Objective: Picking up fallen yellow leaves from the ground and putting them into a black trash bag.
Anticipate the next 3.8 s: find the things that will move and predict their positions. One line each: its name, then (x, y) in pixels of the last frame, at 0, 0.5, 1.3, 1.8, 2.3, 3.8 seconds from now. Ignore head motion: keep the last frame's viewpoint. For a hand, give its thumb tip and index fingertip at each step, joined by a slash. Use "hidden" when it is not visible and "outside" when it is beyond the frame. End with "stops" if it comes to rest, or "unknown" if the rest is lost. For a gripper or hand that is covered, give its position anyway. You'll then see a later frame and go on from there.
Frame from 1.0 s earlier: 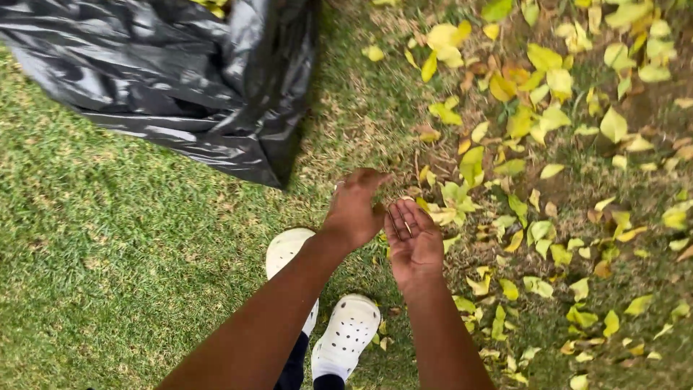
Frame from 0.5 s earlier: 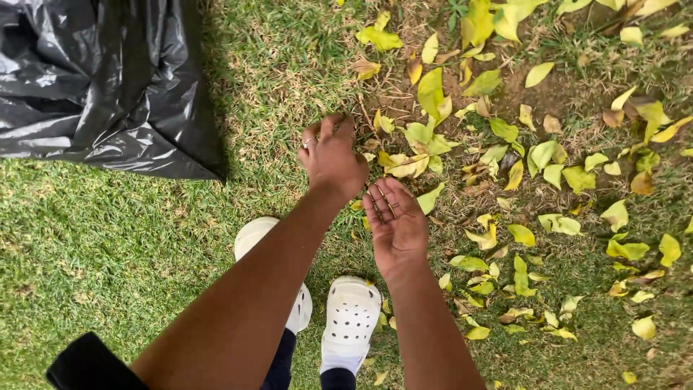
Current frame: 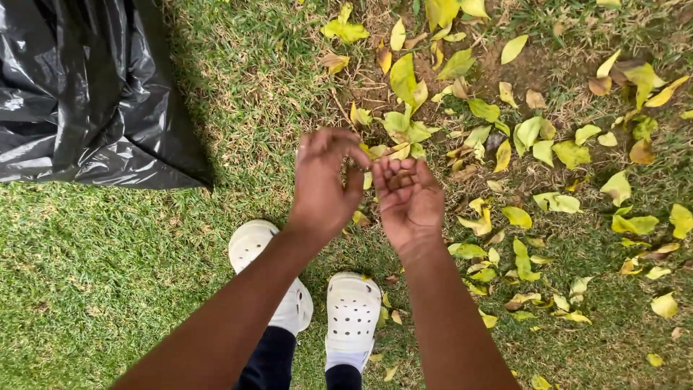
bunch of yellow-green leaves: (396, 132) (416, 186) (428, 184) (430, 187) (442, 209) (390, 85)
left hand: (354, 174)/(366, 164) (388, 150)/(374, 106) (403, 158)/(416, 126) (396, 183)/(410, 175) (400, 189)/(416, 152) (360, 75)/(376, 54)
right hand: (423, 158)/(408, 167) (433, 174)/(421, 176) (453, 172)/(439, 174) (465, 178)/(443, 174) (469, 201)/(446, 194) (425, 78)/(393, 64)

